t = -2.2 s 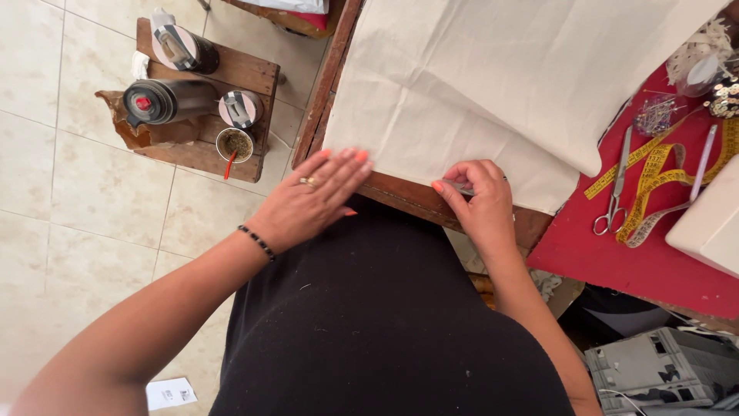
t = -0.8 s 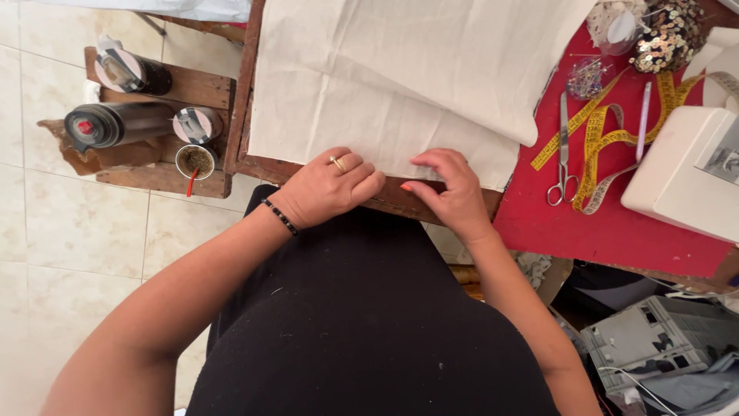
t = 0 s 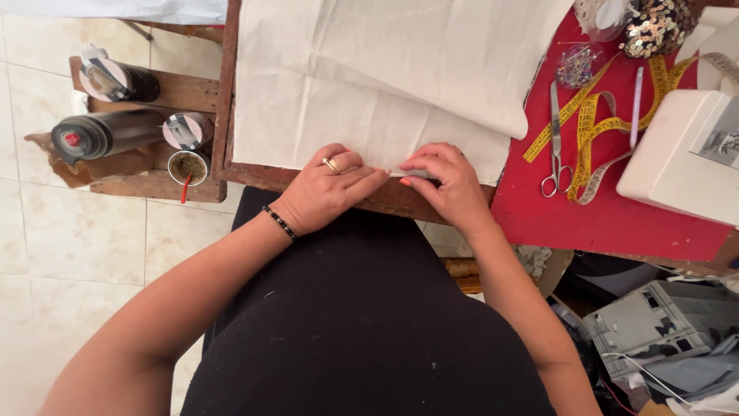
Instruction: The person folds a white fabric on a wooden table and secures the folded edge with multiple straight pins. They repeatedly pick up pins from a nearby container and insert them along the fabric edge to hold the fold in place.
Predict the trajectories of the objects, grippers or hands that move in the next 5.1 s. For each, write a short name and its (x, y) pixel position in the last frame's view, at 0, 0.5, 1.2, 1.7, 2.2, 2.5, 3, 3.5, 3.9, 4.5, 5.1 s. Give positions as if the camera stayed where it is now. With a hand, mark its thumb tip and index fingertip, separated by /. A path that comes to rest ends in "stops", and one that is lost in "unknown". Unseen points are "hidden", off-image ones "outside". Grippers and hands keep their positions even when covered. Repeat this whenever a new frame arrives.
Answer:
white fabric: (387, 83) (389, 84) (388, 88) (386, 88) (388, 88) (390, 85) (395, 72) (394, 72) (396, 68) (392, 62) (388, 71)
left hand: (377, 177)/(379, 176) (382, 170)/(389, 163) (373, 172)/(374, 168) (378, 173)/(381, 171) (378, 171)/(376, 163) (373, 170)/(368, 155) (371, 170)/(367, 144) (368, 164)/(362, 146) (359, 165)/(356, 148) (351, 179)/(350, 179) (345, 173)/(348, 175)
right hand: (403, 178)/(403, 166) (414, 174)/(412, 166) (389, 179)/(395, 176) (391, 175)/(397, 173) (388, 179)/(394, 174) (391, 175)/(401, 173) (406, 167)/(411, 162) (397, 173)/(405, 170) (387, 177)/(391, 173) (376, 175)/(384, 173) (360, 180)/(365, 177)

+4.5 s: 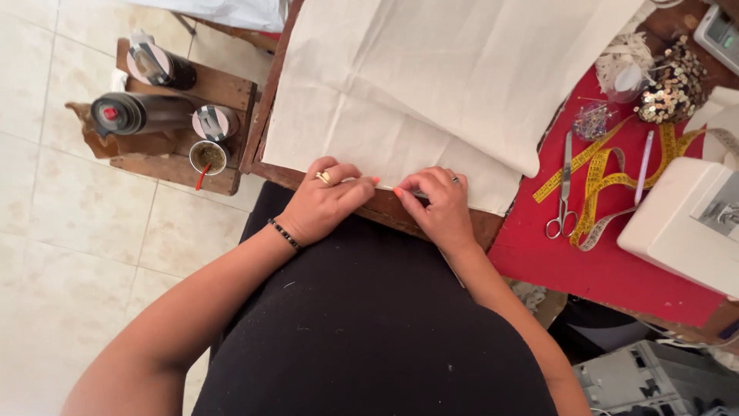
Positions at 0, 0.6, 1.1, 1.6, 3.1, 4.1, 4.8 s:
white fabric: (427, 92) (423, 100) (424, 102) (426, 100) (426, 107) stops
left hand: (373, 192)/(371, 192) (368, 186)/(370, 188) (372, 177)/(365, 184) (362, 177)/(371, 174) (394, 191)/(386, 197) (381, 186)/(381, 175) (379, 189)/(376, 173)
right hand: (394, 193)/(403, 192) (380, 195)/(385, 192) (383, 192)/(392, 193) (392, 193)/(401, 187) (409, 201)/(413, 197) (422, 191)/(423, 188) (421, 199)/(412, 201)

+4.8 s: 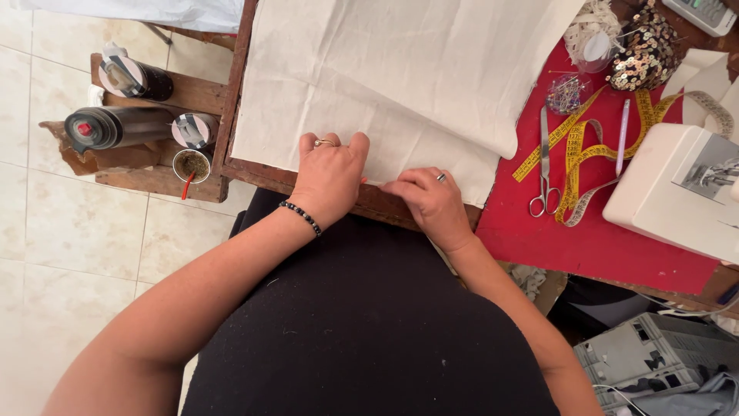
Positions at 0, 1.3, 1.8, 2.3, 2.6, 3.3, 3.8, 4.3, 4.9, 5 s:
white fabric: (389, 94) (392, 94) (393, 65) (395, 66) (394, 77) (387, 83) stops
left hand: (357, 180)/(351, 164) (352, 214)/(366, 207) (350, 216)/(366, 207) (352, 211)/(366, 204) (348, 208)/(370, 195) (346, 206)/(361, 200) (349, 205)/(359, 201) (356, 213)/(366, 200) stops
right hand: (397, 186)/(389, 189) (401, 200)/(387, 190) (569, 125)/(562, 119) (550, 80)/(562, 73) (569, 76)/(561, 77) (553, 89)/(564, 88) (569, 77)/(568, 88) (389, 200)/(386, 190) (387, 184)/(388, 179) (385, 185)/(386, 180)

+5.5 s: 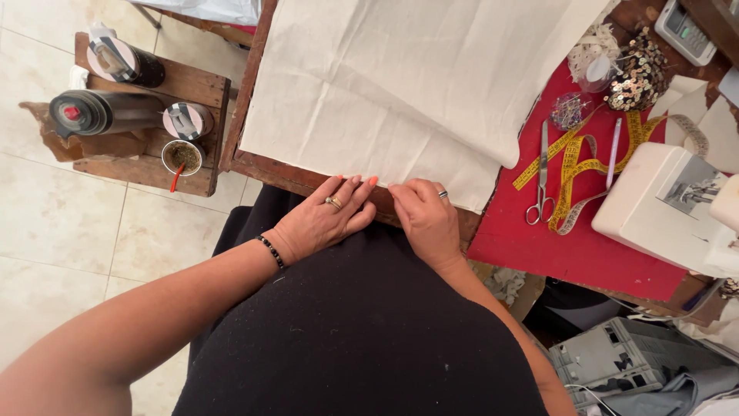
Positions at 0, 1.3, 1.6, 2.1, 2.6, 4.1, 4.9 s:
white fabric: (404, 92) (409, 89) (413, 91) (416, 87) (426, 87) (406, 79) (404, 78)
left hand: (358, 213)/(372, 202) (361, 212)/(369, 203) (364, 214)/(378, 204) (352, 207)/(363, 196) (312, 174)/(311, 156) (293, 214)/(314, 192) (269, 195)/(288, 169)
right hand: (398, 194)/(393, 189) (385, 187)/(389, 186) (381, 183)/(385, 183) (380, 204)/(398, 180) (391, 196)/(405, 181) (327, 162)/(338, 159) (328, 158)/(336, 159)

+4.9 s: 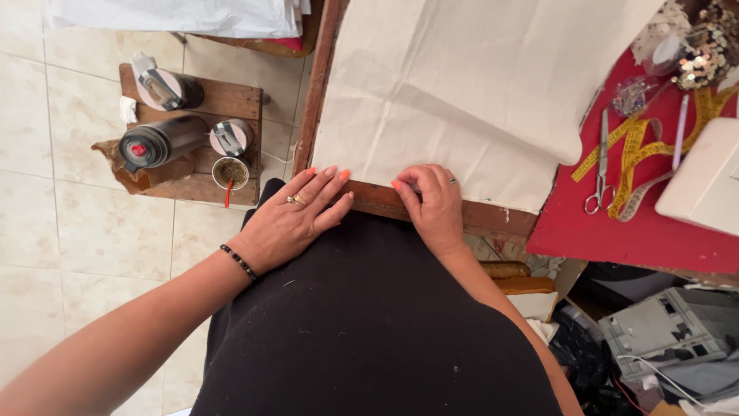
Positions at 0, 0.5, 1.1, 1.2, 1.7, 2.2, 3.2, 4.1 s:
left hand: (342, 220)/(357, 194) (366, 214)/(382, 204) (368, 209)/(384, 201) (369, 209)/(384, 202) (386, 194)/(389, 187) (389, 189)/(390, 183) (391, 178)/(398, 172) (360, 170)/(383, 168)
right hand: (393, 179)/(401, 178) (429, 195)/(424, 188) (417, 207)/(417, 195) (418, 207)/(418, 196) (406, 199)/(404, 189) (402, 191)/(406, 187) (411, 189)/(416, 185) (444, 195)/(437, 185)

